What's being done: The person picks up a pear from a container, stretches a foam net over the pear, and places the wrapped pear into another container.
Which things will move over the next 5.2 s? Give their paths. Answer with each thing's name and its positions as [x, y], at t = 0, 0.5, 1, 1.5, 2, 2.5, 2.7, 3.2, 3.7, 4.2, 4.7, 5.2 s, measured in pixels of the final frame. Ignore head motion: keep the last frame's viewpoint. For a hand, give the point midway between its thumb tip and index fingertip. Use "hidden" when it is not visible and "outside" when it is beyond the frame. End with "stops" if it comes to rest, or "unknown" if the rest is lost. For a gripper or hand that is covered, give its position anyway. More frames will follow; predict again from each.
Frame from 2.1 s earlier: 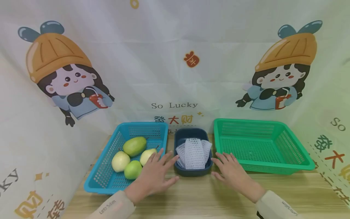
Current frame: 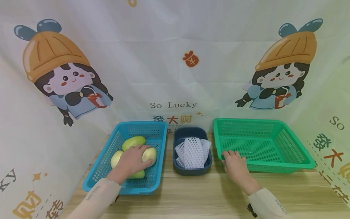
green pear: [136, 173] [136, 173] [135, 171] [134, 173] [134, 174] [136, 166] [138, 163] [157, 163] [179, 175] [188, 197] [190, 198] [192, 199]
left hand: [149, 149] [140, 156] [135, 163] [134, 168] [132, 170] [134, 162] [136, 158] [154, 157] [175, 169] [183, 189] [188, 187] [191, 188]

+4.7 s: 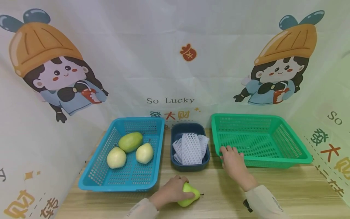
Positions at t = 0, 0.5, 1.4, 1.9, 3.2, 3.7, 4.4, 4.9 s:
left hand: [186, 184] [189, 184] [184, 177] [179, 173] [148, 177] [148, 180] stops
right hand: [213, 152] [213, 152] [213, 151] [212, 148] [191, 145] stops

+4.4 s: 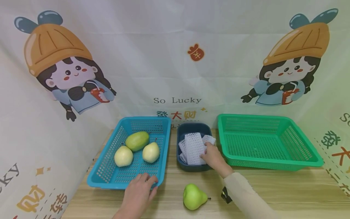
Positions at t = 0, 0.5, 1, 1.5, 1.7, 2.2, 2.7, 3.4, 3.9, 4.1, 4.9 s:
white foam net sleeve: [195, 148] [194, 146] [200, 146] [220, 166] [227, 177] [231, 191] [228, 193] [224, 194] [224, 194] [225, 194] [215, 190]
left hand: [155, 179] [155, 179] [155, 179] [155, 179] [155, 179] [155, 179] [154, 178] [182, 188] [188, 188] [189, 188] [186, 188]
right hand: [197, 146] [196, 146] [205, 143] [221, 157] [226, 166] [229, 180] [227, 182] [224, 181] [224, 180] [225, 180] [216, 178]

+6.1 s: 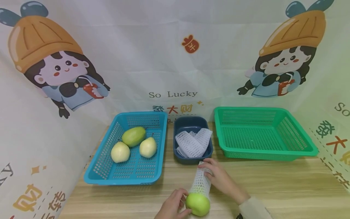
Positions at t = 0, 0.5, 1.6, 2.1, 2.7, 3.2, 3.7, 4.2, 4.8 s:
green pear: [198, 203] [199, 203] [196, 201] [197, 202] [198, 202] [198, 199] [197, 195] [196, 191] [195, 189]
left hand: [185, 196] [186, 197] [188, 192] [188, 193] [188, 193] [187, 191] [187, 189] [186, 188] [184, 189]
right hand: [196, 166] [204, 167] [194, 194] [194, 194] [197, 194] [199, 191] [199, 188] [200, 188] [197, 190]

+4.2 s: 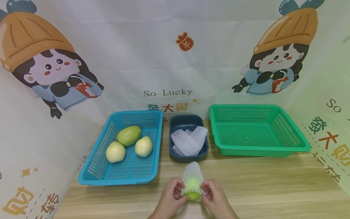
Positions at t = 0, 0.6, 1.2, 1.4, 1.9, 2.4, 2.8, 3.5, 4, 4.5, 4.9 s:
green pear: [192, 189] [192, 187] [192, 187] [192, 187] [194, 188] [194, 189] [194, 188] [194, 188] [195, 180] [196, 172] [198, 164]
white foam net sleeve: [192, 179] [192, 180] [192, 181] [192, 182] [193, 183] [194, 183] [193, 184] [194, 184] [195, 178] [196, 170] [197, 162]
left hand: [182, 186] [180, 187] [180, 189] [178, 185] [178, 177] [182, 180] [183, 183] [183, 184] [183, 178] [182, 170] [179, 166]
right hand: [196, 186] [193, 188] [195, 187] [197, 183] [194, 176] [191, 180] [192, 182] [192, 178] [193, 173] [195, 168] [197, 160]

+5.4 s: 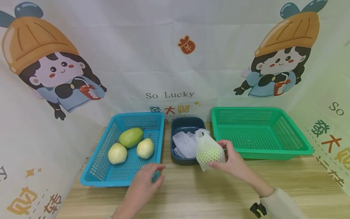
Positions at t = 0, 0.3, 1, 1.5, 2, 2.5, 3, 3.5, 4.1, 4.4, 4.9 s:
green pear: [209, 153] [216, 145] [230, 130] [238, 131] [240, 137] [235, 137] stops
white foam net sleeve: [208, 150] [215, 144] [227, 129] [235, 131] [237, 137] [231, 138] stops
left hand: [162, 167] [152, 171] [149, 176] stops
right hand: [207, 150] [211, 142] [222, 127] [229, 129] [231, 134] [226, 134] [228, 135] [226, 128] [220, 130] [219, 143] [217, 149]

